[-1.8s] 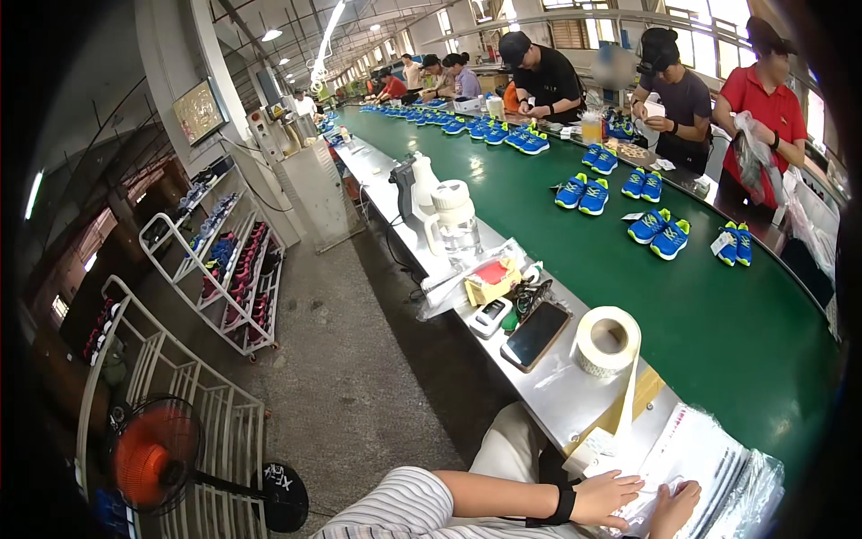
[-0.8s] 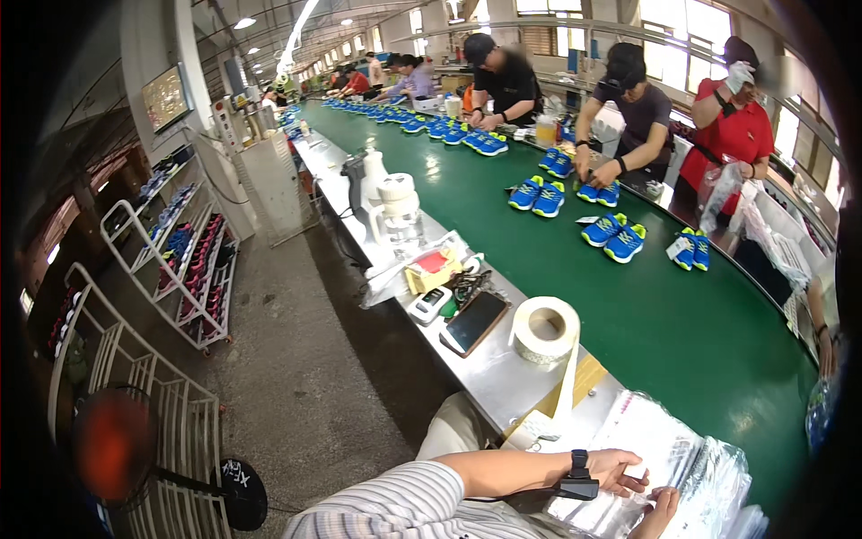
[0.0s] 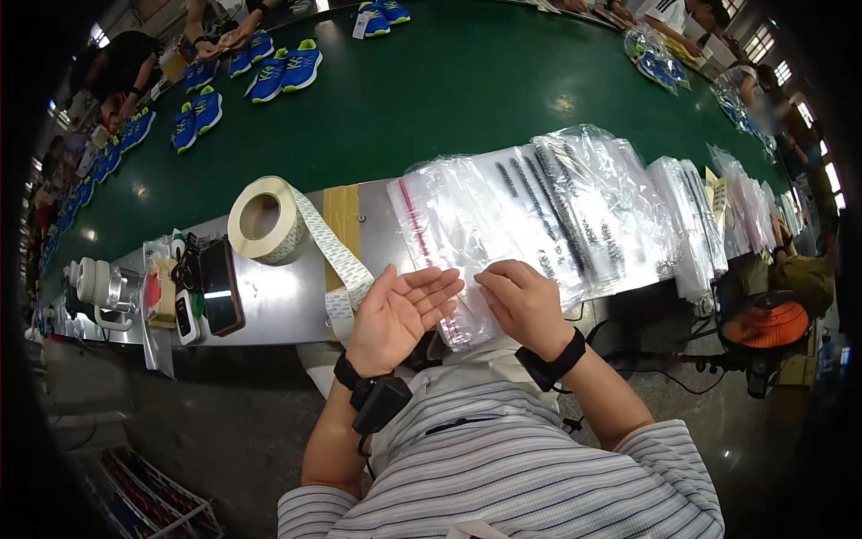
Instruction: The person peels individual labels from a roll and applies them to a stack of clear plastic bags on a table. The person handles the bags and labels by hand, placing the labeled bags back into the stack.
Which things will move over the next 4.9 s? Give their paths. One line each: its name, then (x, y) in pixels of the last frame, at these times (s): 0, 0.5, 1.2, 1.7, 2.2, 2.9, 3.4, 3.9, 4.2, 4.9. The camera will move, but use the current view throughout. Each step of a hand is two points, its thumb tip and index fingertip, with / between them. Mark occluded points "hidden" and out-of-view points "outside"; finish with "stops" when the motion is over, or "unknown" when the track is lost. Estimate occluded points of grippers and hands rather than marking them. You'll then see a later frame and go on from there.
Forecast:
clear plastic bag: (482, 243) (601, 190) (603, 205) (603, 205) (603, 205) (603, 205) (603, 205) (603, 205) (603, 205) hidden
clear plastic bag: hidden (483, 238) (483, 238) (483, 238) (483, 238) (484, 236) (476, 199) (487, 229) (487, 233) (508, 227)
small square label: hidden hidden hidden (382, 293) (467, 270) (480, 242) (487, 226) (505, 240) (499, 244) hidden
left hand: (386, 264)/(437, 273) (414, 308)/(414, 283) (395, 330)/(378, 298) (389, 292)/(384, 284) (444, 303)/(433, 284) (467, 340)/(452, 299) (468, 217)/(489, 234) (494, 215)/(504, 219) (494, 220)/(499, 219) (436, 256)/(443, 241)
right hand: (488, 294)/(484, 280) (661, 223)/(650, 221) (407, 312)/(404, 306) (391, 291)/(390, 292) (479, 249)/(484, 242) (504, 238)/(505, 236) (498, 243)/(494, 238) (543, 229)/(540, 237) (557, 224)/(550, 224) (586, 202)/(570, 206)

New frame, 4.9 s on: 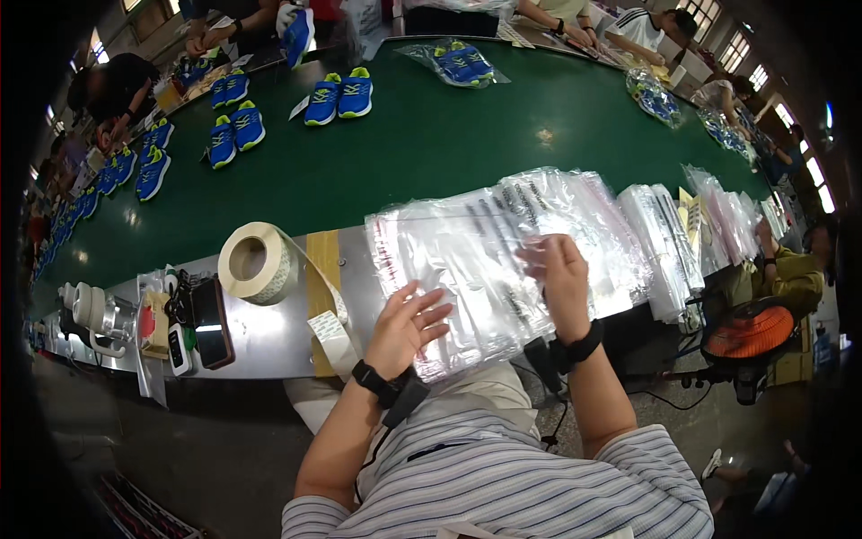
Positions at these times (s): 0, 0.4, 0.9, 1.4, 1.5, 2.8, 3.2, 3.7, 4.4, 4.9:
clear plastic bag: (478, 267) (580, 237) (574, 241) (574, 241) (574, 241) (574, 241) (574, 241) hidden hidden hidden
clear plastic bag: hidden (455, 280) (455, 280) (455, 280) (455, 280) (458, 277) (454, 281) (541, 238) (567, 240) (567, 240)
small square label: hidden hidden hidden (342, 342) (341, 346) (463, 274) (476, 287) hidden hidden hidden
left hand: (411, 296)/(419, 282) (309, 386)/(307, 371) (379, 366)/(365, 343) (346, 346)/(344, 342) (323, 340)/(328, 338) (453, 262)/(470, 262) (438, 244)/(473, 266) (425, 314)/(416, 296) (355, 354)/(349, 341) (345, 351)/(357, 336)
right hand: (550, 238)/(536, 243) (646, 279)/(652, 275) (379, 350)/(381, 353) (353, 345)/(357, 340) (358, 336)/(365, 333) (512, 252)/(503, 260) (478, 342)/(483, 273) (592, 238)/(580, 240) (402, 329)/(403, 325) (397, 322)/(404, 325)

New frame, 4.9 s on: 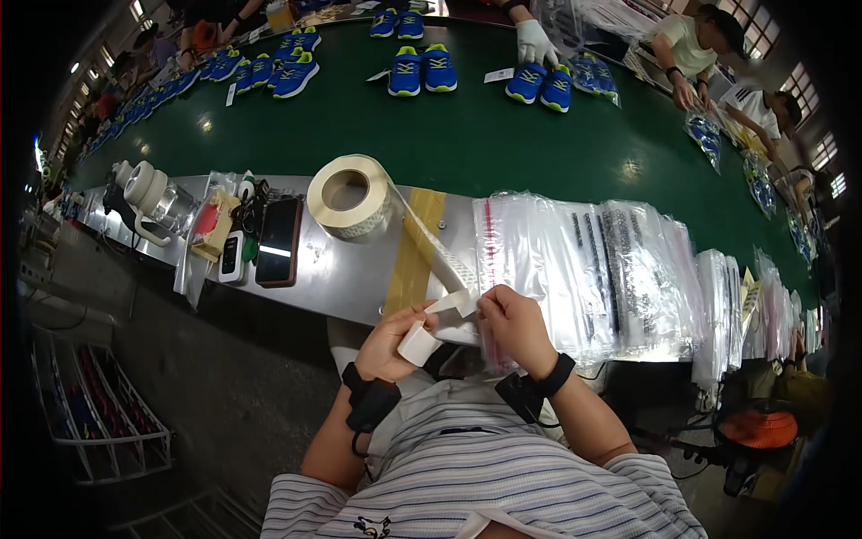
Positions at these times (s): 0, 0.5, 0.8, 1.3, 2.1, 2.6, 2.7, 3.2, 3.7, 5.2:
clear plastic bag: (543, 276) (543, 276) (543, 276) (545, 280) (546, 278) (659, 268) (658, 276) (658, 286) stops
small square label: (451, 302) (494, 323) (507, 314) (523, 312) (547, 307) (659, 273) (659, 281) hidden hidden hidden
small square label: hidden hidden hidden hidden hidden hidden hidden hidden (419, 302) (540, 314)
left hand: (418, 312)/(434, 302) (439, 326)/(428, 297) (502, 317)/(494, 313) (515, 317)/(502, 318) (524, 257)/(539, 282) (425, 300)/(409, 270) (425, 296)/(413, 265) (416, 299)/(399, 264) (416, 270)/(417, 267) (515, 331)/(516, 327)
right hand: (481, 301)/(485, 306) (514, 322)/(512, 327) (528, 297)/(539, 299) (570, 293)/(566, 297) (545, 345)/(564, 301) (698, 313)/(693, 311) (705, 340)/(712, 337) (431, 296)/(430, 294) (426, 281)/(422, 277) (551, 299)/(550, 297)

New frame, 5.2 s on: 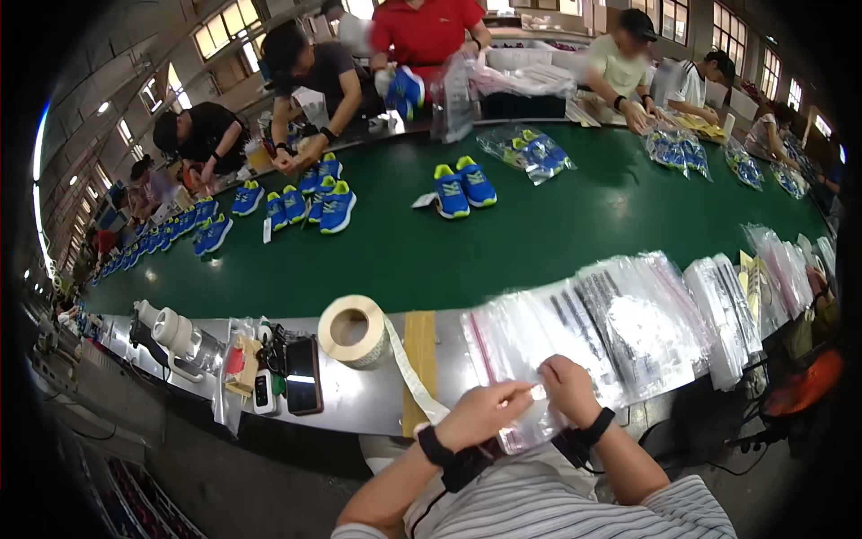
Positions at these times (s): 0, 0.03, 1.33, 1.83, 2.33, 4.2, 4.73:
roll of labels with trailing strip: (356, 331) (356, 331) (356, 331) (351, 339) (349, 341) (342, 344) (342, 344)
clear plastic bag: (539, 357) (539, 357) (647, 317) (638, 320) stops
small square label: (537, 392) (549, 400) (655, 323) hidden hidden hidden hidden
left hand: (517, 414)/(519, 410) (526, 393)/(535, 393) (468, 431)/(462, 408) (433, 406)/(423, 396) (422, 372)/(434, 376) (447, 421)/(445, 396) (509, 440)/(500, 410)
right hand: (546, 375)/(544, 374) (543, 378)/(541, 371) (706, 345)/(712, 346) (470, 405)/(470, 393) (449, 393)/(449, 402) (503, 404)/(511, 401) (552, 364)/(555, 365)

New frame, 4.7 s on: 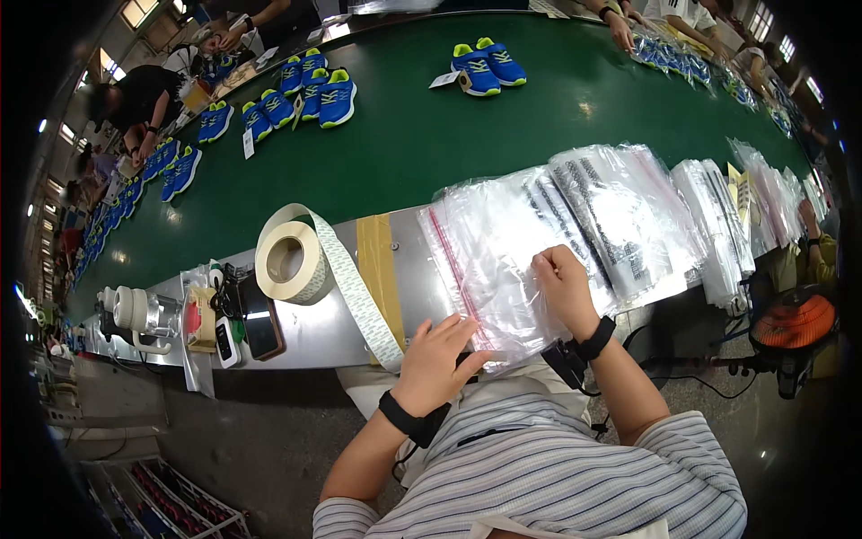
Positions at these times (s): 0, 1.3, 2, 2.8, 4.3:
clear plastic bag: (509, 263) (624, 211) stops
small square label: hidden hidden hidden (462, 318) (530, 271)
left hand: (489, 356)/(477, 319) (354, 374)/(343, 354) (395, 349)/(366, 331) (455, 325)/(450, 308) (523, 251)/(528, 246)
right hand: (533, 264)/(537, 266) (676, 239)/(675, 239) (441, 352)/(447, 349) (498, 295)/(509, 288) (583, 251)/(571, 256)

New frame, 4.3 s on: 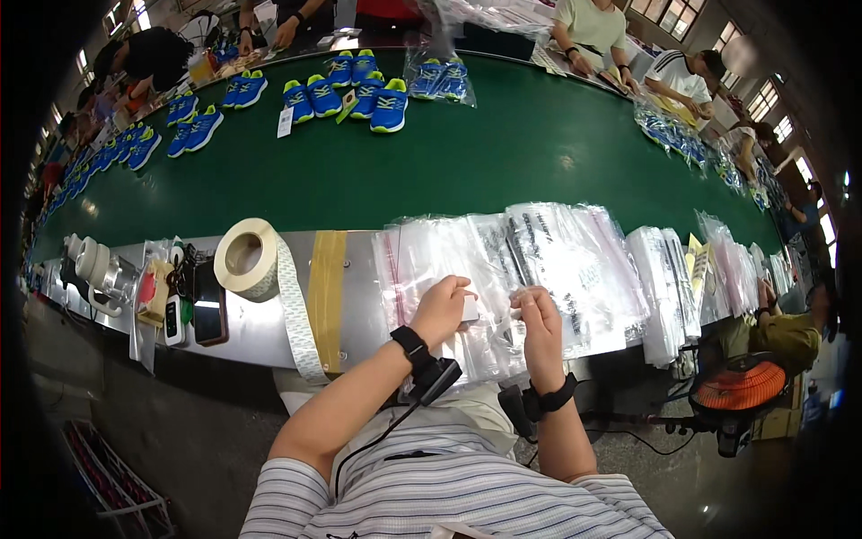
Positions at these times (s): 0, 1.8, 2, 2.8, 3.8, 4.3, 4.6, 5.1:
clear plastic bag: (455, 296) (575, 276) stops
small square label: hidden hidden hidden hidden hidden hidden (456, 297) (453, 337)
left hand: (464, 289)/(471, 285) (328, 388)/(330, 388) (344, 382)/(351, 381) (300, 334)/(304, 326) (433, 383)/(426, 346) (422, 390)/(411, 357) (443, 279)/(467, 294) (403, 281)/(439, 300)

